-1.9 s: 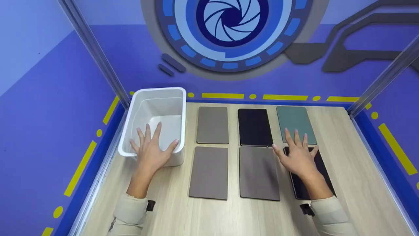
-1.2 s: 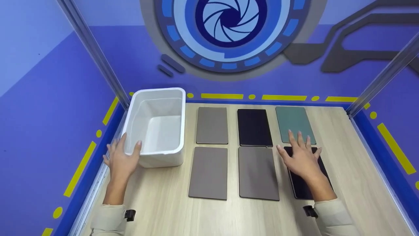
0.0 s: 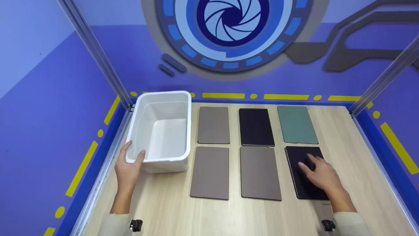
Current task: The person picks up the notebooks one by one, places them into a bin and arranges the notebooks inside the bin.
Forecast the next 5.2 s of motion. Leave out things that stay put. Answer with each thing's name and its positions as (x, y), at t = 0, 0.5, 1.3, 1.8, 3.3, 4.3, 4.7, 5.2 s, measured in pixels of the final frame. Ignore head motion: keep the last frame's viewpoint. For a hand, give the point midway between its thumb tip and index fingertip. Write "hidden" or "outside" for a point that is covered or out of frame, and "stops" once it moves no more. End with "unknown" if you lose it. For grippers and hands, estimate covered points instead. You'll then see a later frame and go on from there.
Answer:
black notebook: (310, 172) (310, 172) (309, 172) (309, 172) (309, 173) (310, 172) (310, 170) (308, 164)
left hand: (140, 148) (143, 155) stops
right hand: (306, 161) (315, 169) (316, 170) (318, 169) (323, 169) (324, 167) (325, 165) (324, 159)

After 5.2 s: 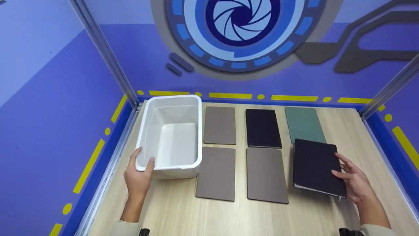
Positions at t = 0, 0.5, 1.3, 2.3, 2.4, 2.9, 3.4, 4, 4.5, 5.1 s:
black notebook: (318, 168) (306, 162) (280, 152) (253, 139) (250, 138) (234, 134) (216, 131) (193, 136) (180, 131) (179, 144)
right hand: (334, 163) (322, 157) (297, 146) (270, 133) (267, 132) (251, 127) (232, 124) (209, 126) (193, 122) (186, 126)

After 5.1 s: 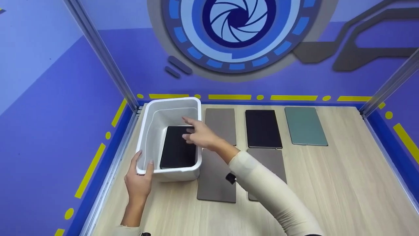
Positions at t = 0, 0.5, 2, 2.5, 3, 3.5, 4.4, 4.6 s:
gray-brown notebook: (270, 165) (270, 165) (270, 165) (270, 165) (270, 165) (263, 171) stops
right hand: (185, 129) (195, 124) (278, 161) (282, 173) (276, 177) (277, 175) (279, 171) (280, 170)

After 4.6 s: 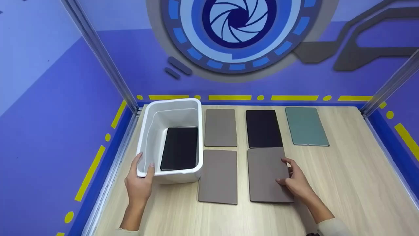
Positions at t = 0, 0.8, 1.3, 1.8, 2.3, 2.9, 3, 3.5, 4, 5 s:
gray-brown notebook: (268, 174) (270, 174) (271, 174) (270, 174) (271, 173) (271, 171) (271, 170) (270, 165) (264, 159) (243, 148)
right hand: (282, 171) (284, 171) (286, 171) (286, 170) (287, 169) (287, 166) (286, 165) (285, 160) (279, 155) (259, 143)

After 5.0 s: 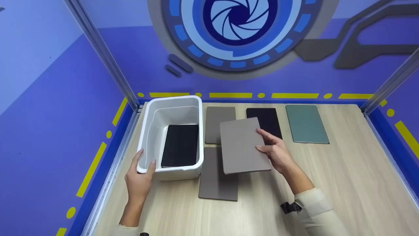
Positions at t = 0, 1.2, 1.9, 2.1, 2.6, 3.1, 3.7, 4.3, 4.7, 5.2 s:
gray-brown notebook: (244, 146) (228, 134) (224, 133) (221, 133) (209, 132) (203, 133) (193, 134) (179, 128) (178, 147) (178, 147)
right hand: (259, 141) (245, 129) (240, 126) (237, 127) (225, 124) (219, 125) (210, 126) (197, 121) (185, 132) (188, 133)

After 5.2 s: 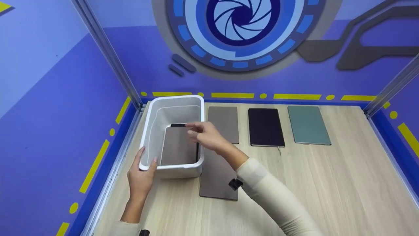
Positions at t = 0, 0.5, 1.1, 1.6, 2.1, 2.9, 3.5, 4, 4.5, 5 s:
right hand: (189, 132) (215, 128) (244, 141) (250, 153) (246, 164) (237, 167) (233, 168) (233, 167) stops

